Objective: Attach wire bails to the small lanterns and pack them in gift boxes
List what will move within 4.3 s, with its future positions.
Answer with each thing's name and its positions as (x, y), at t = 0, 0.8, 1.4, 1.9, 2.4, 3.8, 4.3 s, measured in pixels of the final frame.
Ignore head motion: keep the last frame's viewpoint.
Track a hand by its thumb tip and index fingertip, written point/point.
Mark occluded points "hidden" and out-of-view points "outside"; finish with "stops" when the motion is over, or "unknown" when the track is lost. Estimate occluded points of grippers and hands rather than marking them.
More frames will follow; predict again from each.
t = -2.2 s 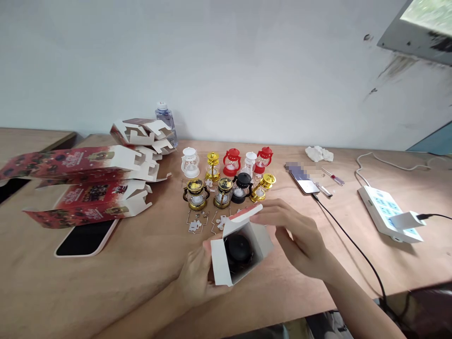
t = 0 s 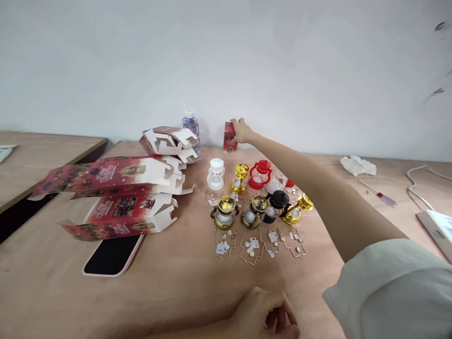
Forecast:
shiny gold mini lantern: (297, 210) (309, 203) (263, 303) (249, 295) hidden (266, 276) (262, 271)
silver button battery: hidden hidden hidden hidden (299, 236) (293, 283) (276, 282)
silver button battery: hidden hidden hidden hidden hidden (313, 244) (300, 238)
left hand: outside/(289, 335) (299, 301)/(284, 306) (289, 309)/(285, 273) (271, 283)/(275, 259) unknown
right hand: (232, 143)/(231, 122) (331, 194)/(330, 192) (305, 240)/(298, 233) (301, 226)/(302, 215) (299, 240)/(295, 236) (303, 283)/(289, 279) (303, 236)/(298, 236)

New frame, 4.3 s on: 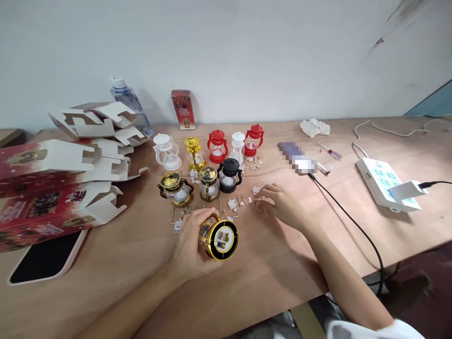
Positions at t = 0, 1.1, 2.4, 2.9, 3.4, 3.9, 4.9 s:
shiny gold mini lantern: (218, 237) (222, 243) (224, 241) (225, 243) (224, 244) (224, 243) (222, 240)
white battery cover: (256, 190) (256, 190) (256, 190) (256, 190) (256, 190) (256, 190) (251, 210)
silver button battery: (254, 202) (232, 243) hidden hidden hidden hidden hidden
silver button battery: (257, 202) (257, 202) (255, 202) (253, 202) (232, 241) (233, 240) hidden
left hand: (222, 246)/(217, 212) (230, 251)/(224, 219) (233, 253)/(225, 219) (225, 251)/(227, 222) (227, 254)/(231, 222) (223, 252)/(230, 221) (222, 249)/(226, 222)
right hand: (257, 200)/(253, 201) (241, 238)/(235, 244) (257, 205)/(252, 205) (255, 204)/(253, 207) (248, 241)/(228, 242) (244, 241)/(229, 237) (256, 196)/(251, 195)

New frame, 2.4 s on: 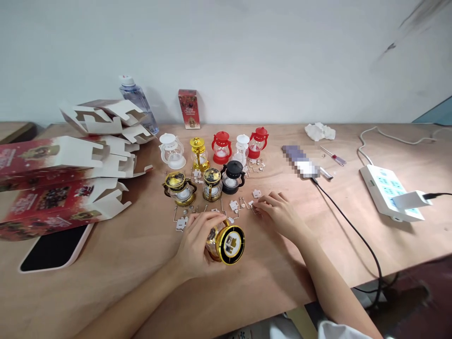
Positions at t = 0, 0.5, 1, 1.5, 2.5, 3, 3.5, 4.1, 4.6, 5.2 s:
white battery cover: (256, 193) (256, 193) (256, 193) (256, 193) (251, 214) (248, 226) (240, 242) (232, 242) (233, 243) (232, 246)
silver button battery: (256, 204) (254, 205) (233, 243) (234, 242) hidden hidden hidden hidden hidden hidden
left hand: (233, 253)/(227, 220) (225, 252)/(229, 224) (227, 255)/(232, 224) (223, 252)/(231, 223) (222, 250)/(227, 223) (223, 252)/(225, 224) (222, 252)/(226, 223) (221, 253)/(227, 223) (223, 255)/(228, 226) (221, 257)/(231, 229)
right hand: (258, 207)/(253, 207) (257, 206)/(254, 209) (248, 243)/(229, 243) (245, 243)/(230, 238) (257, 198)/(252, 197) (248, 229)/(252, 234) (246, 245)/(239, 236) (246, 257)/(229, 253) (249, 261)/(226, 257) (234, 258)/(235, 225)

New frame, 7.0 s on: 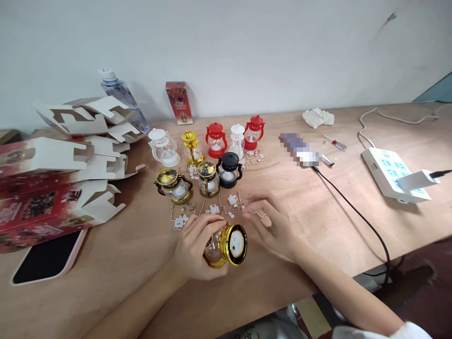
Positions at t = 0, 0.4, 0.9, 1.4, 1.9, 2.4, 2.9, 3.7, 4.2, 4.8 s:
shiny gold mini lantern: (225, 246) (226, 245) (226, 245) (224, 242) (224, 249) (225, 253) (224, 252) (220, 246) (208, 227) (210, 226)
bent wire bail: (257, 213) (257, 213) (257, 213) (257, 213) (257, 213) (257, 213) (257, 213) (257, 213) (245, 210) (268, 197)
white battery cover: (237, 243) (238, 242) (238, 242) (235, 239) (236, 247) (238, 251) (236, 250) (229, 242) (211, 225) (198, 208)
left hand: (224, 253)/(228, 227) (226, 252)/(228, 227) (226, 252)/(229, 227) (224, 251)/(226, 225) (224, 259)/(231, 231) (222, 261)/(232, 233) (222, 260)/(231, 233) (219, 255)/(226, 229) (220, 234)/(217, 213) (211, 231)/(217, 219)
right hand: (247, 216)/(243, 216) (251, 205)/(242, 205) (252, 202)/(246, 207) (257, 228)/(263, 235) (257, 261)/(252, 267) (241, 262)/(243, 266) unknown

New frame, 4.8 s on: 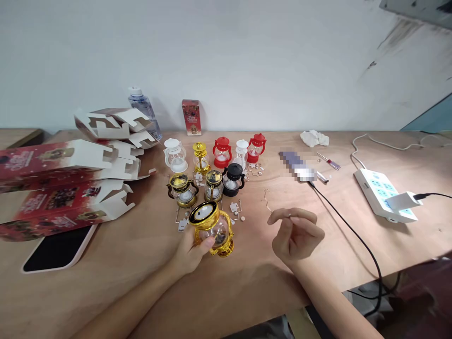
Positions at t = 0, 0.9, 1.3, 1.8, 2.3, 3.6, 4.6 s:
bent wire bail: (268, 203) (244, 243) (245, 240) (244, 241) (244, 240) (239, 243) (238, 243)
left hand: (215, 233)/(219, 223) (228, 239)/(227, 214) (231, 241)/(231, 216) (230, 241)/(229, 214) (230, 240)/(228, 214) (224, 237)/(224, 211) (230, 241)/(228, 213)
right hand: (285, 220)/(289, 221) (253, 231)/(253, 232) (251, 229)/(250, 232) (251, 230)/(253, 234) (249, 229)/(250, 233) (245, 224)/(241, 219) (243, 228)/(238, 226)

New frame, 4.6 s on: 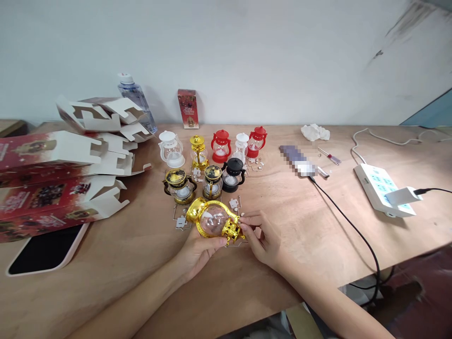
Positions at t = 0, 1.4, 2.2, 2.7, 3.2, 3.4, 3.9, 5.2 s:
bent wire bail: (239, 241) (238, 230) (240, 235) (240, 234) (242, 236) (242, 236) (243, 237) (245, 246)
right hand: (244, 226)/(239, 224) (242, 222)/(237, 221) (239, 220)/(236, 221) (240, 218)/(240, 218) (238, 218)/(236, 217) (242, 217)/(236, 216) (243, 221)/(237, 222) (243, 222)/(236, 222)

